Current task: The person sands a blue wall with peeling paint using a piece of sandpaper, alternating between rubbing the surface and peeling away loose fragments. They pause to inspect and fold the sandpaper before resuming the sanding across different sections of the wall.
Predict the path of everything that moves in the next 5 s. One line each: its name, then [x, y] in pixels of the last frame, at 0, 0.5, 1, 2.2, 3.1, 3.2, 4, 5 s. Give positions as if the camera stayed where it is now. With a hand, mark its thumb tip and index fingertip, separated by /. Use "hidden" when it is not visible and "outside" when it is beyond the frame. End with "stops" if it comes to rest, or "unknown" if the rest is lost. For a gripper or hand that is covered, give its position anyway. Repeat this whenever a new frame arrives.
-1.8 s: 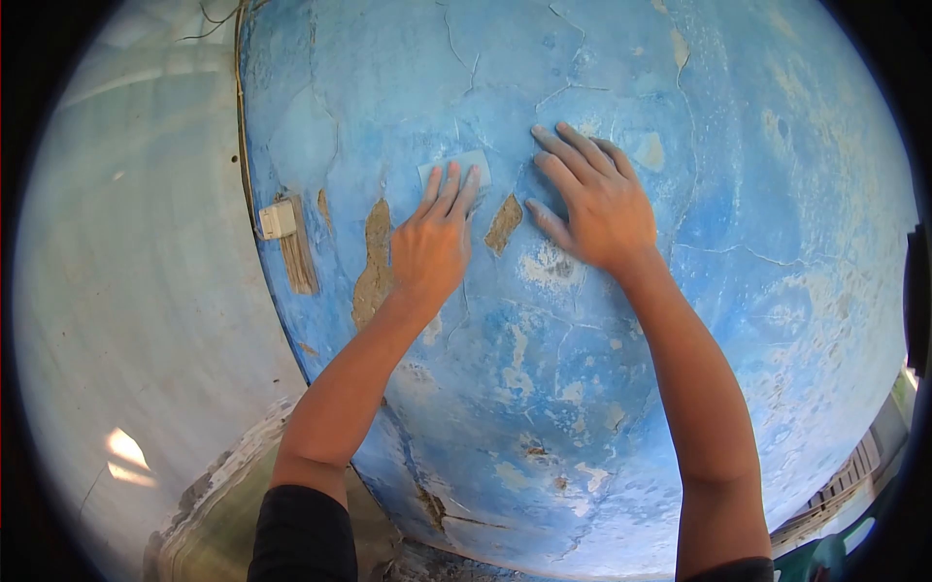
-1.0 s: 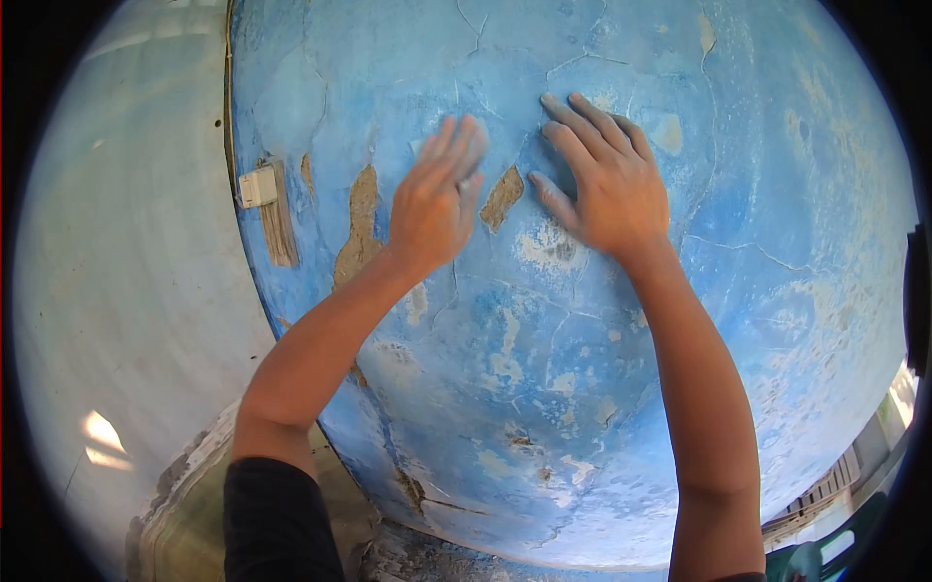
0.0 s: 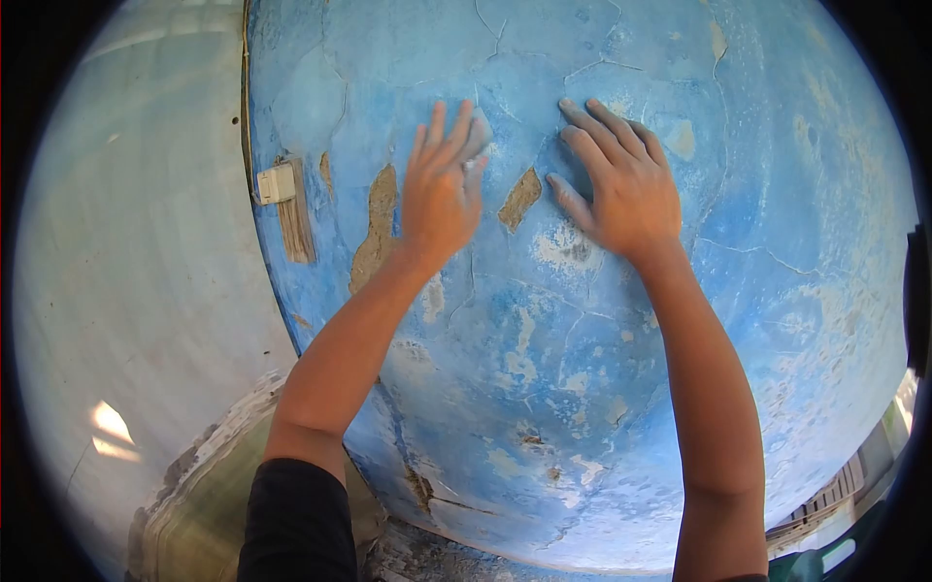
dusty blue-grey sandpaper piece: [465, 137] [452, 137] [460, 125] [453, 128] [454, 130] [472, 136] [472, 137] [487, 139]
left hand: [472, 156]/[477, 124] [455, 150]/[461, 120] [465, 151]/[469, 120] [471, 151]/[463, 117] [454, 150]/[458, 124] [469, 163]/[479, 138] [479, 164]/[490, 144] [500, 159]/[497, 132]
right hand: [560, 174]/[570, 137] [555, 182]/[568, 143] [554, 187]/[566, 147] [558, 185]/[577, 158] stops

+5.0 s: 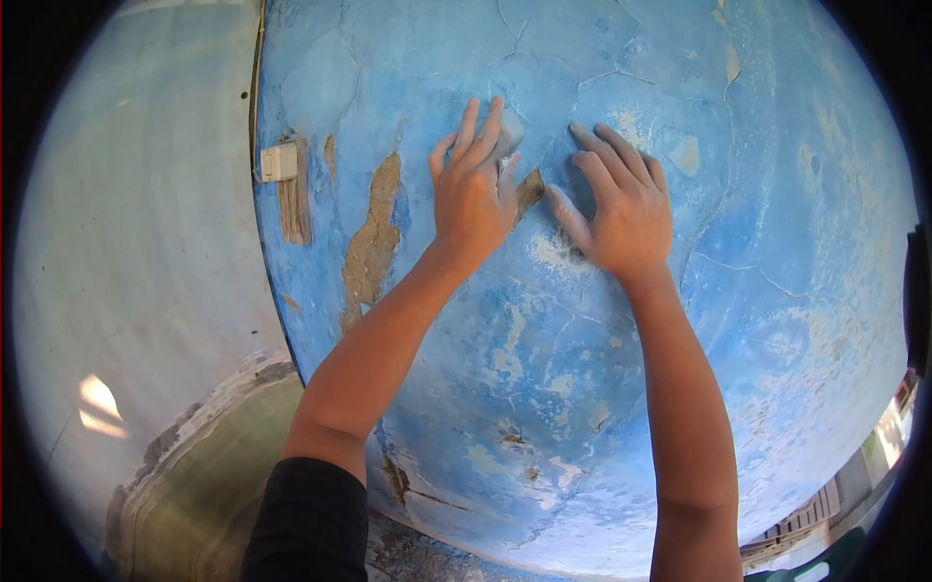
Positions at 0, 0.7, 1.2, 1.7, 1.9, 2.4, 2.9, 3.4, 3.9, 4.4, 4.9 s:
dusty blue-grey sandpaper piece: [495, 137] [472, 178] [398, 333] [381, 347] [381, 360] [374, 351] [434, 278] [474, 127] [471, 152] [508, 137] [455, 169]
left hand: [507, 158]/[506, 131] [502, 195]/[504, 165] [381, 327]/[405, 322] [366, 371]/[373, 350] [354, 362]/[355, 340] [344, 335]/[343, 336] [381, 280]/[374, 268] [412, 155]/[419, 120] [415, 150]/[420, 122] [419, 148]/[424, 124] [419, 154]/[420, 130]
right hand: [556, 188]/[579, 165] [556, 189]/[575, 163] [414, 358]/[421, 339] [369, 371]/[381, 347] [393, 360]/[401, 344] [336, 393]/[374, 336] [412, 282]/[424, 271] [487, 144]/[474, 103] [489, 164]/[471, 128] [512, 156]/[502, 117] [474, 174]/[462, 146]

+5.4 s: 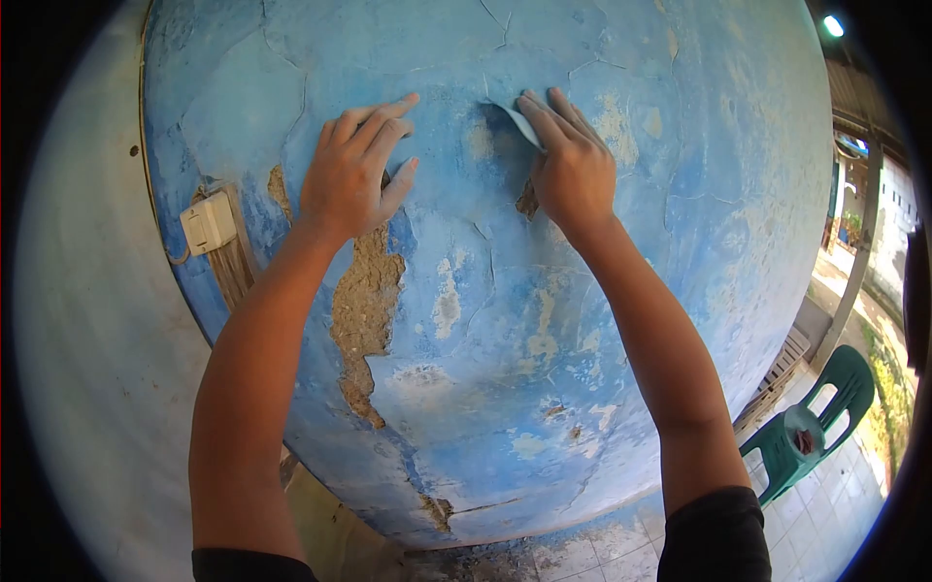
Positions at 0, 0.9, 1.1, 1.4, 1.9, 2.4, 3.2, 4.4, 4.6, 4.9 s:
dusty blue-grey sandpaper piece: [524, 125] [465, 160] [475, 151] [484, 139] [493, 147] [520, 120] [495, 149] [479, 165] [475, 164] [481, 156]
left hand: [403, 160]/[404, 136] [401, 163]/[400, 145] [397, 163]/[400, 145] [397, 166]/[399, 146] [409, 175]/[419, 143] [408, 176]/[421, 143] [412, 187]/[425, 146] [404, 171]/[417, 134] stops
right hand: [543, 131]/[528, 103] [495, 151]/[473, 130] [507, 146]/[497, 124] [505, 147]/[492, 130] [508, 166]/[485, 143] [537, 126]/[518, 101] [521, 164]/[484, 138] [499, 188]/[481, 150] [495, 185]/[474, 149] [506, 180]/[490, 136]

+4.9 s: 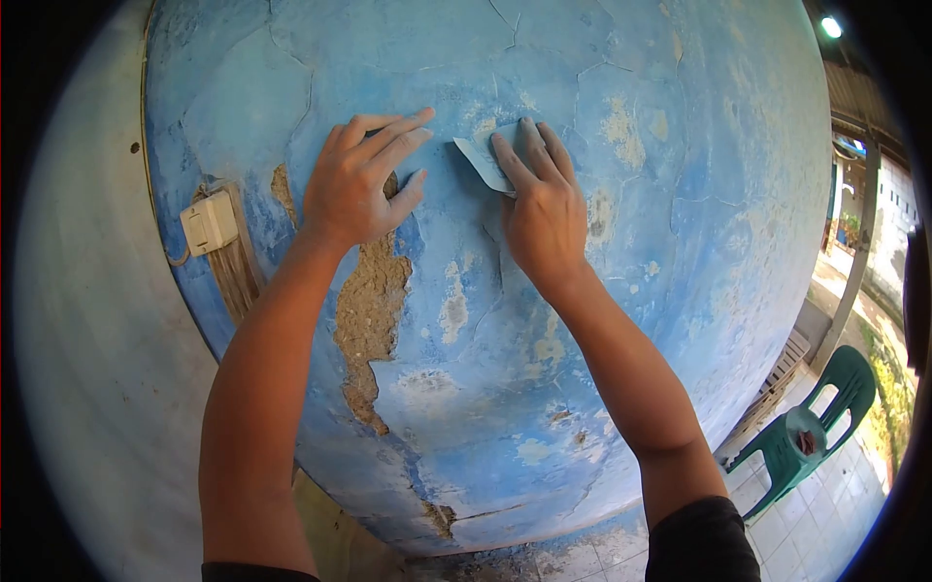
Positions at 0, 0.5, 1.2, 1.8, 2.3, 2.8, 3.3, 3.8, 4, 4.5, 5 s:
dusty blue-grey sandpaper piece: [491, 157] [478, 184] [487, 165] [539, 132] [498, 142] [546, 121] [478, 154] [497, 145] [496, 148] [493, 150] hidden
left hand: [409, 170]/[426, 134] [408, 169]/[423, 136] [407, 169]/[420, 136] [406, 170]/[414, 140] [412, 174]/[416, 146] [413, 176]/[410, 149] [409, 175]/[412, 150] [404, 172]/[412, 148] [400, 170]/[410, 148] stops
right hand: [516, 181]/[500, 137] [504, 189]/[481, 153] [512, 167]/[502, 140] [535, 142]/[523, 120] [511, 150]/[498, 133] [555, 137]/[538, 115] [487, 171]/[463, 152] [498, 166]/[481, 143] [486, 172]/[463, 144] [485, 167]/[465, 141] [521, 147]/[512, 128]

